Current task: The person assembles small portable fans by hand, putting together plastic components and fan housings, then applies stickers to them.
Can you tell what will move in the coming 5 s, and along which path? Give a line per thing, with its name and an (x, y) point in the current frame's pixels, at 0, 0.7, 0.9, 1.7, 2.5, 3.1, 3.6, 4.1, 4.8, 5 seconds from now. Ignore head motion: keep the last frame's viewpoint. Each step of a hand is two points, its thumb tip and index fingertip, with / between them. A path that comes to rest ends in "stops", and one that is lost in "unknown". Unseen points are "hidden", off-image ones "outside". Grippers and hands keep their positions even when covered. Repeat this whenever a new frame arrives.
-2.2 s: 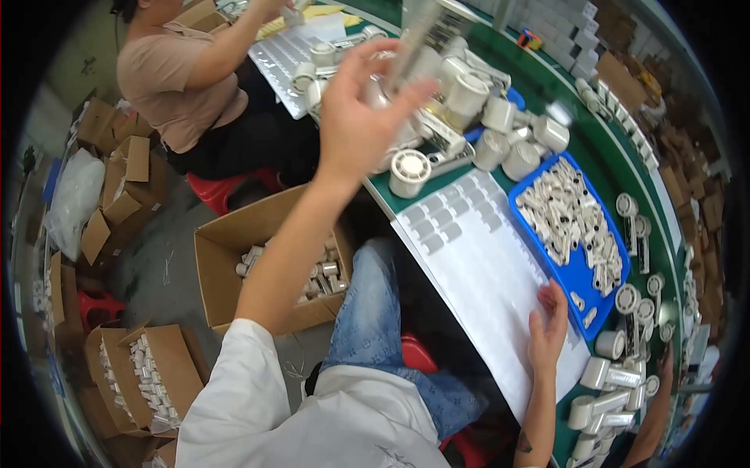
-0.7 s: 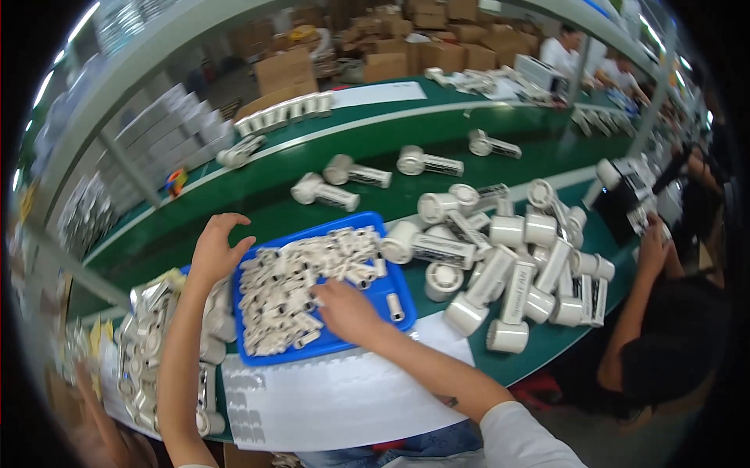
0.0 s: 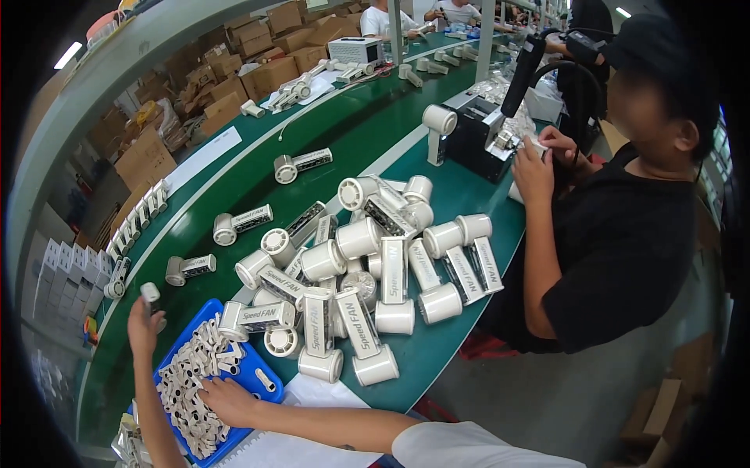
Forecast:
white handheld fan: (149, 302) outside outside (258, 459) (255, 453) (281, 463) (273, 459) hidden hidden hidden
small white plastic cover: hidden (180, 393) (200, 420) (256, 451) (253, 452) (287, 464) (278, 460) hidden hidden hidden
left hand: (160, 319)/(149, 299) outside outside/(262, 460) (271, 467)/(254, 455) (265, 460)/(248, 453) (289, 467)/(268, 464) (284, 462)/(261, 458) outside outside outside
right hand: (221, 407)/(206, 395) (188, 405)/(169, 391) (212, 424)/(192, 413) (267, 452)/(254, 447) (262, 450)/(251, 449) (297, 465)/(265, 454) (289, 463)/(259, 447) (293, 457)/(261, 439) (293, 455)/(269, 441) (263, 432)/(243, 421)

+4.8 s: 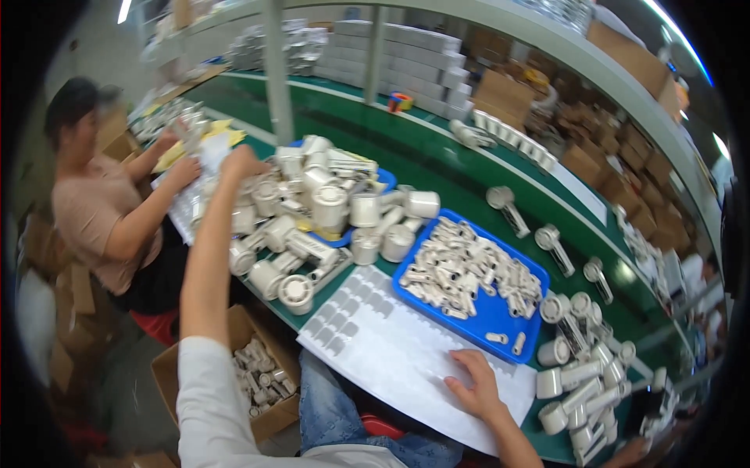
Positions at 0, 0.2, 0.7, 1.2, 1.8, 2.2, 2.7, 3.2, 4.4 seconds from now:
white handheld fan: (507, 209) (507, 209) (507, 209) (481, 199) (466, 197) (475, 196) (477, 294) (435, 369) (440, 339)
small white plastic cover: hidden hidden hidden hidden (479, 302) (474, 307) (490, 310) (518, 307) (456, 341)
left hand: (267, 171)/(249, 165) (266, 157)/(248, 160) (463, 195)/(469, 181) (463, 204)/(485, 186) (451, 200)/(474, 182) (460, 203)/(467, 187) (470, 309)/(477, 278) (441, 381)/(448, 360) (425, 354)/(439, 329)
right hand: (448, 379)/(455, 354) (472, 350)/(478, 330) (489, 330)/(494, 317) (480, 325)/(487, 307) (479, 317)/(482, 308) (475, 320)/(477, 311) (495, 319)/(493, 308) (515, 315)/(517, 300) (458, 350)/(464, 328)

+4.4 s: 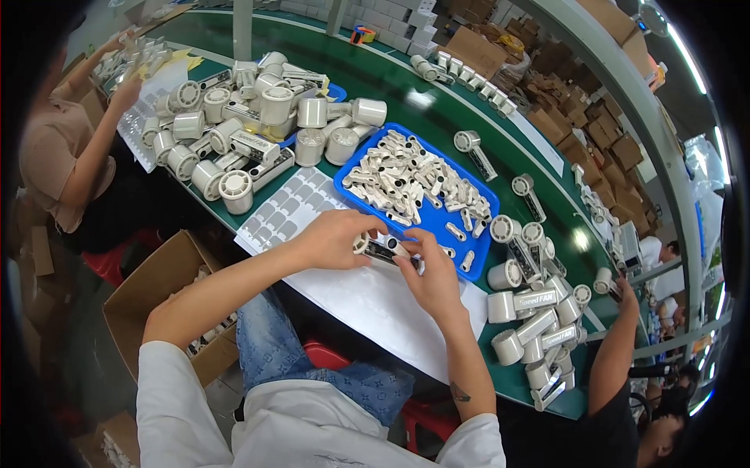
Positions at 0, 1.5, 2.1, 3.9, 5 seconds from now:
white handheld fan: hidden (182, 97) (182, 97) (286, 98) hidden
small white plastic cover: (397, 247) (392, 244) (394, 250) hidden (371, 269)
left hand: (365, 263)/(380, 236) (350, 207)/(349, 205) (346, 208)/(346, 207) (293, 112)/(271, 90) (356, 277)/(367, 247)
right hand: (400, 259)/(406, 234) (399, 257)/(399, 244) (400, 263)/(401, 251) (383, 281)/(391, 252) (375, 281)/(381, 247)

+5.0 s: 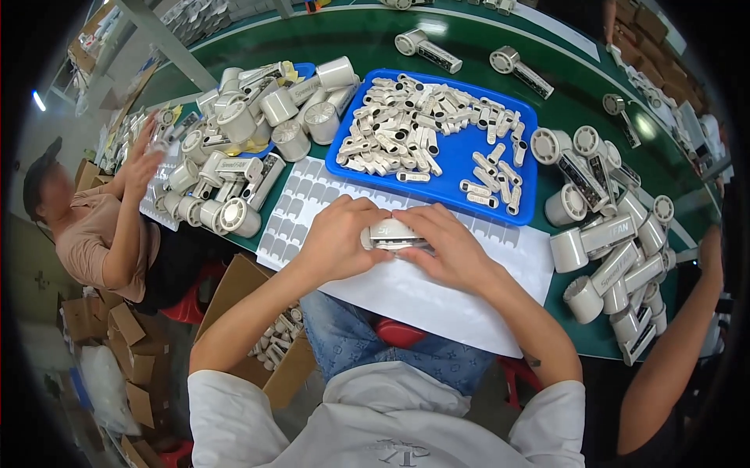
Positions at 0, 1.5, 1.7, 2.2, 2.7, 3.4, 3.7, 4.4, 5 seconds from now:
white handheld fan: (394, 236) (166, 141) (173, 135) (172, 156) hidden hidden hidden hidden hidden
white handheld fan: (428, 50) (428, 50) (428, 50) (428, 50) (428, 50) (398, 39) (383, 46) (346, 231) (389, 224)
left hand: (383, 257)/(386, 220) (181, 142)/(167, 141) (187, 140)/(177, 136) (185, 165)/(174, 170) (160, 209)/(162, 211) (369, 57)/(390, 39) (372, 63)/(388, 48) (367, 239)/(395, 177) (388, 237)/(397, 198)
right hand: (404, 256)/(399, 216) (415, 251)/(412, 203) (417, 252)/(416, 209) (422, 254)/(422, 213) (415, 243)/(412, 221) (453, 176)/(462, 153) (438, 191)/(439, 167) (457, 177)/(448, 160) (449, 166)/(447, 154)

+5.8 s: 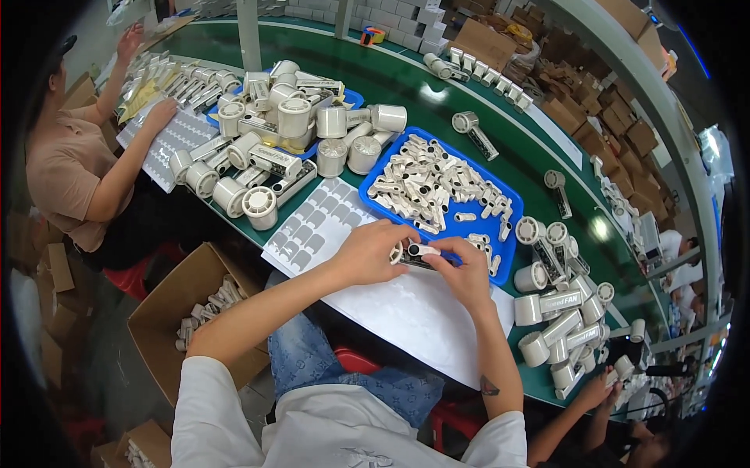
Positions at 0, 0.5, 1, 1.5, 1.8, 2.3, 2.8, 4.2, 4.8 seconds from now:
white handheld fan: (412, 254) (415, 257) (410, 258) (418, 268) (394, 280) (393, 274) (403, 274) (196, 142) hidden
small white plastic cover: (423, 249) (421, 256) (417, 255) (419, 269) (402, 289) (403, 283) hidden hidden hidden
left hand: (403, 271)/(413, 243) (406, 268)/(410, 249) (403, 267)/(410, 248) (402, 277)/(413, 261) (394, 295)/(395, 267) (396, 286)/(402, 263) (398, 283)/(404, 257) (200, 133)/(195, 120) (403, 102)/(416, 91)
right hand: (427, 259)/(431, 246) (428, 267)/(429, 251) (430, 268)/(426, 252) (424, 279)/(425, 260) (409, 298)/(408, 263) (406, 291)/(408, 261) (409, 291)/(414, 256) (437, 266)/(444, 245) (458, 250)/(463, 232)

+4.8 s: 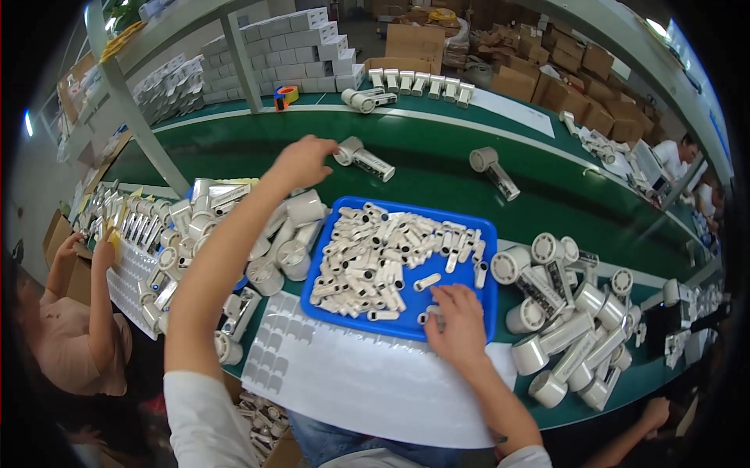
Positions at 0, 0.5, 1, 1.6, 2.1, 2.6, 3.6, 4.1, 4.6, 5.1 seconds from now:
white handheld fan: (364, 158) (351, 153) (346, 286) (349, 377) (376, 372) (364, 364) (367, 358) (368, 358) (372, 353) (378, 377)
small white plastic cover: hidden (434, 310) (447, 296) (450, 317) (446, 352) (376, 349) (380, 351) (380, 353) (385, 344) (380, 380)
left hand: (326, 172)/(334, 153) (377, 161)/(385, 150) (368, 248)/(349, 176) (381, 336)/(386, 312) (386, 361)/(388, 328) (367, 371)/(366, 346) (373, 365)/(370, 346) (374, 368)/(372, 347) (375, 362)/(379, 341) (378, 386)/(369, 370)
right hand: (434, 317)/(434, 295) (433, 313)/(434, 292) (445, 301)/(440, 287) (443, 322)/(440, 305) (448, 341)/(447, 329) (381, 352)/(382, 333) (394, 356)/(385, 349) (395, 357)/(388, 347) (402, 347)/(397, 344) (392, 385)/(381, 350)

